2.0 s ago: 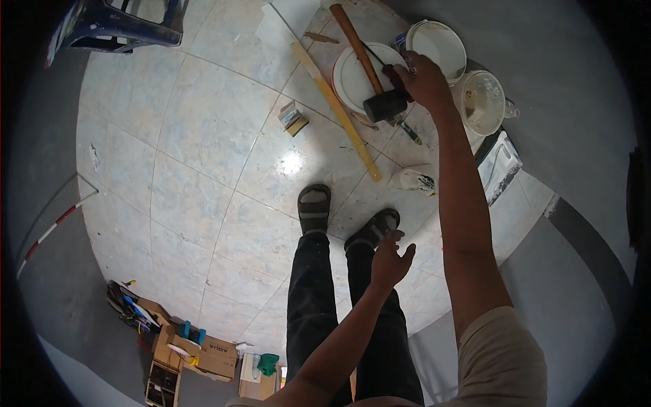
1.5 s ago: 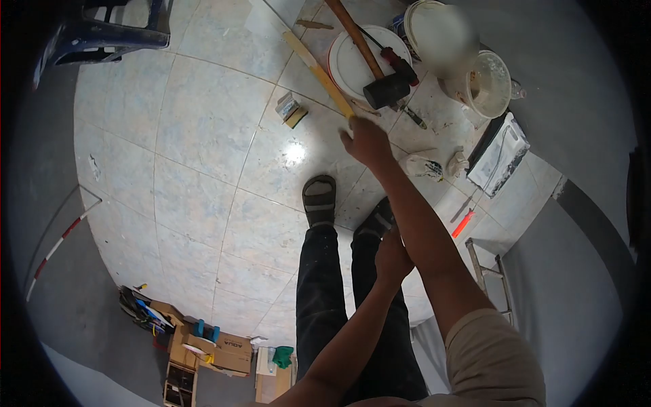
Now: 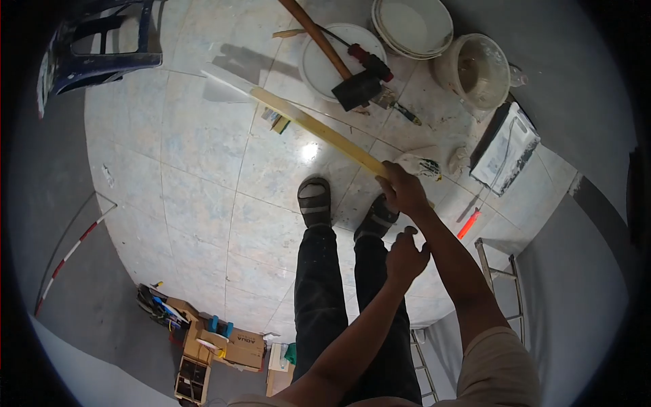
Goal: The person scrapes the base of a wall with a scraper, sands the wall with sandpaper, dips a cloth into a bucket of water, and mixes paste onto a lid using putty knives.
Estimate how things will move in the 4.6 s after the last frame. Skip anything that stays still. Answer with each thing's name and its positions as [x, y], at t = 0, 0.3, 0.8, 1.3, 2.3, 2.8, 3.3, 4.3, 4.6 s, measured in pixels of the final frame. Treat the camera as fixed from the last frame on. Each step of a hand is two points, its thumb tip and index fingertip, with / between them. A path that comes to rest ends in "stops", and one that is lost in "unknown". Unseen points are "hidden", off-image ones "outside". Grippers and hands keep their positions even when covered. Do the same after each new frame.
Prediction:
long scraper with yellow wooden handle: [310, 124] [323, 113] [293, 104] [285, 86] stops
small yellow and grey sanding block: [276, 119] [276, 119] [276, 119] [277, 106] [303, 67] hidden hidden hidden hidden
left hand: [427, 244]/[413, 232] [424, 239]/[414, 230] [387, 238]/[378, 232] [359, 236]/[349, 226] [371, 234]/[361, 225] [73, 229]/[82, 217] [37, 111]/[43, 105] unknown
right hand: [379, 181]/[384, 165] [376, 160]/[381, 146] [340, 151]/[343, 142] [266, 127]/[261, 122] [289, 112]/[290, 76] [247, 279]/[249, 247] unknown

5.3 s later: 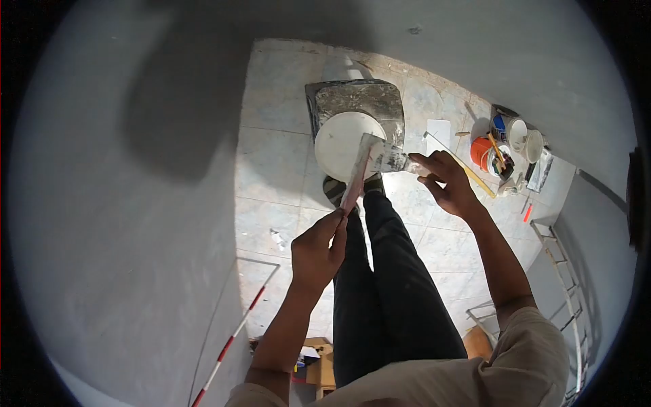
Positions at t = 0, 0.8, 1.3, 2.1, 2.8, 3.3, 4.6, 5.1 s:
wide red putty spreader: [359, 173] [451, 396] hidden outside outside [465, 379] [369, 299] [377, 301]
metal putty knife: [394, 160] hidden hidden hidden hidden outside [399, 291] [402, 299]
left hand: [343, 222]/[340, 213] outside unknown
right hand: [424, 180]/[414, 155] [539, 374]/[568, 358] unknown

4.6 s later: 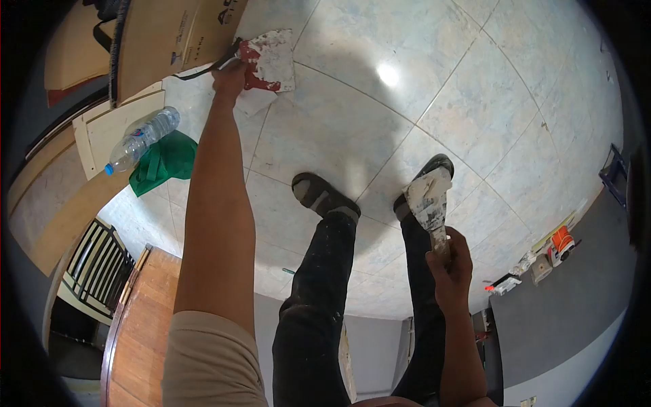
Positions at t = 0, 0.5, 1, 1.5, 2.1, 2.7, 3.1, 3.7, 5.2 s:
wide red putty spreader: [267, 62] [269, 81] [318, 112] [569, 198] hidden hidden hidden hidden [625, 229]
metal putty knife: [431, 207] [415, 214] [411, 212] hidden hidden hidden hidden hidden [575, 248]
white scrap of paper: [255, 102] [270, 113] [357, 169] hidden hidden hidden hidden hidden hidden
left hand: [244, 61]/[243, 62] [244, 80]/[250, 84] [304, 127]/[322, 120] [530, 290]/[535, 236] unknown

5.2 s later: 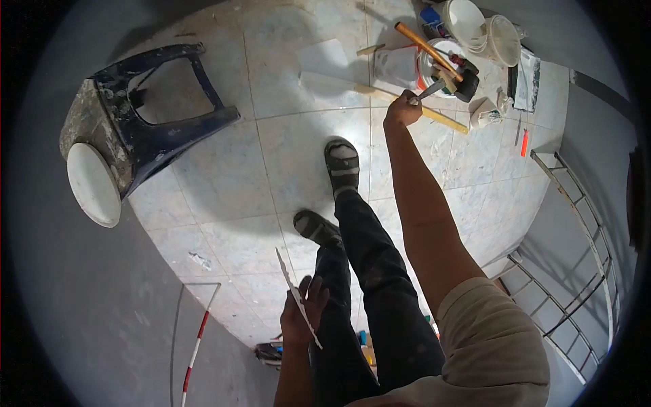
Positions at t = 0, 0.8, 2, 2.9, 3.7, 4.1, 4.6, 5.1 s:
wide red putty spreader: [298, 298] [100, 282] [76, 256] [151, 213] [516, 177] [529, 143] [513, 105] [516, 61]
metal putty knife: [429, 92] [230, 141] [118, 143] [580, 254] [524, 284] [538, 273] [548, 230] [560, 202]
round white bucket lid: [94, 184] [94, 184] [96, 206] [513, 191] [506, 245] [522, 235] [533, 191] [541, 176]
left hand: [288, 294]/[300, 289] [99, 307]/[109, 302] [69, 259]/[70, 237] [74, 286]/[89, 227] [513, 197]/[504, 192] [526, 156]/[521, 154] [511, 102]/[505, 101] [513, 69]/[503, 68]
right hand: [404, 97]/[402, 95] [230, 194]/[239, 174] [105, 200]/[113, 190] [562, 257]/[554, 242] [518, 277]/[513, 276] [533, 265]/[529, 263] [545, 218]/[541, 217] [555, 197]/[551, 195]

